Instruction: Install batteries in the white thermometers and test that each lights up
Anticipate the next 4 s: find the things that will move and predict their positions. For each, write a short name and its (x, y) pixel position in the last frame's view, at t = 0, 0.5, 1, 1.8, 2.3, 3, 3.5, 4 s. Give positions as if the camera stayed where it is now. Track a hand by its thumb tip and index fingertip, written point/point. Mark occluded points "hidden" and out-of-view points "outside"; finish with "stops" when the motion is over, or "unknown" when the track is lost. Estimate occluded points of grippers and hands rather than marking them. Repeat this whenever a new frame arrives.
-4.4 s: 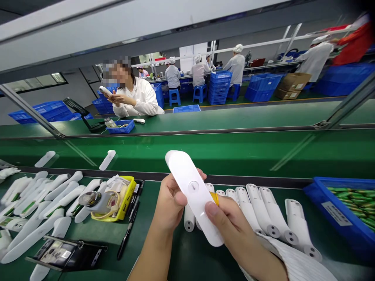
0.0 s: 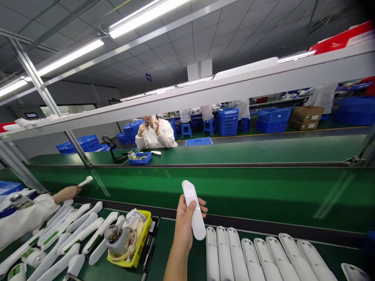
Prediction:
white thermometer: (193, 209) (211, 222) (211, 224) (193, 214) (197, 190) (176, 190) stops
white thermometer: (212, 254) (212, 254) (212, 254) (212, 254) (212, 254) (197, 225) (193, 229) (201, 226)
green battery: hidden (264, 205) (257, 205) (248, 205) (263, 199) (249, 224) (203, 251) (215, 241)
green battery: hidden hidden hidden (256, 211) (259, 220) (267, 242) (215, 258) (232, 228)
left hand: (196, 197)/(196, 195) (214, 206)/(206, 192) (215, 208)/(208, 197) (194, 208)/(192, 204) (207, 208)/(208, 204) (183, 197)/(186, 187) (178, 198)/(187, 191) (188, 200)/(191, 188)

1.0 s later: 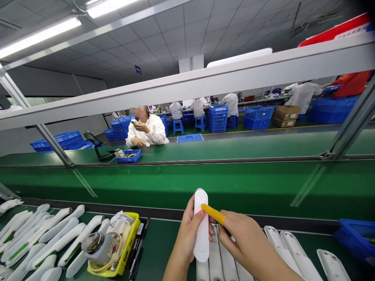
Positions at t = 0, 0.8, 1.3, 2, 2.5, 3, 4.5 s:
white thermometer: (201, 225) (182, 213) (187, 189) (165, 190) stops
white thermometer: (202, 270) (202, 270) (202, 270) (188, 233) (181, 236) (190, 230) (193, 225)
green battery: (246, 204) (237, 203) (252, 197) (241, 229) (192, 257) (205, 247) hidden
green battery: hidden (245, 209) (249, 220) (259, 248) (205, 264) (223, 233) hidden
left hand: (205, 209)/(198, 196) (184, 207)/(182, 203) (196, 207)/(198, 202) (169, 203)/(174, 190) (165, 202)/(175, 194) (176, 203)/(180, 189) (193, 236)/(197, 209)
right hand: (221, 224)/(218, 235) (236, 205)/(238, 214) (253, 201)/(258, 210) (248, 225)/(238, 226) (190, 268)/(194, 264) (221, 219)/(217, 215) (205, 241)/(197, 238)

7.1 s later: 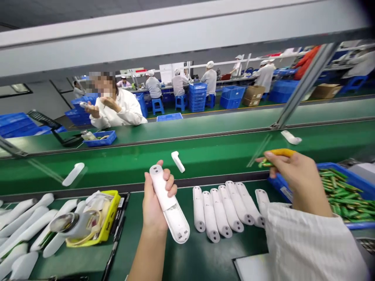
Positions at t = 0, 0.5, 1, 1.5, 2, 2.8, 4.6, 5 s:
white thermometer: (169, 203) (163, 204) (168, 202) (164, 199) (163, 198) (162, 183) (184, 196) (185, 202)
green battery: (265, 164) (166, 210) (171, 217) (167, 207) (162, 204) hidden hidden hidden
green battery: hidden hidden (186, 235) (179, 204) (169, 205) hidden hidden hidden
left hand: (150, 173)/(161, 163) (134, 172)/(146, 165) (136, 172)/(151, 167) (132, 173)/(144, 167) (130, 173)/(139, 168) (123, 176)/(140, 167) (174, 183)/(199, 179) (214, 212)/(210, 198)
right hand: (264, 155)/(262, 162) (175, 214)/(175, 228) (165, 230)/(174, 221) (176, 195)/(180, 193) (173, 199)/(172, 207) (168, 202)/(163, 186) unknown

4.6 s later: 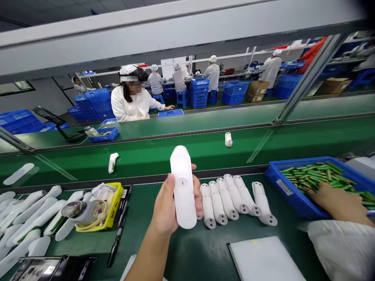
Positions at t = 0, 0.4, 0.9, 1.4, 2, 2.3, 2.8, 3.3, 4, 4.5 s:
white thermometer: (183, 187) (184, 192) (182, 193) (165, 159) (155, 158) stops
white thermometer: (229, 139) (229, 139) (229, 139) (229, 139) (223, 136) (226, 135) hidden hidden (130, 182) (125, 188)
green battery: hidden hidden hidden hidden hidden hidden hidden (162, 220) (168, 204) hidden
left hand: (172, 171)/(196, 167) (208, 197)/(205, 185) (202, 186)/(195, 162) (176, 159)/(167, 152) (207, 147)/(202, 143) (204, 139)/(201, 139) (155, 161)/(172, 158) (119, 167)/(134, 161) (132, 169)/(145, 164) (107, 179)/(127, 169)

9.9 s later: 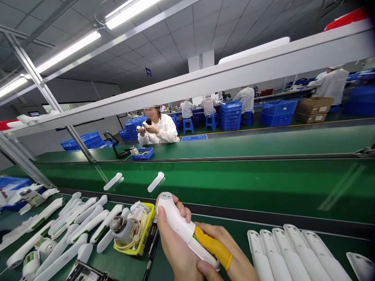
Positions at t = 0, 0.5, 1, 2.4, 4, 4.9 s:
white thermometer: (185, 229) (187, 230) (191, 231) (196, 225) (206, 201) (219, 222)
green battery: hidden (206, 249) (212, 259) (217, 247) hidden hidden
left hand: (162, 204)/(172, 201) (166, 196)/(175, 195) (172, 196)/(182, 195) (190, 218)/(186, 201) (189, 195)/(196, 179) (208, 221)/(221, 199)

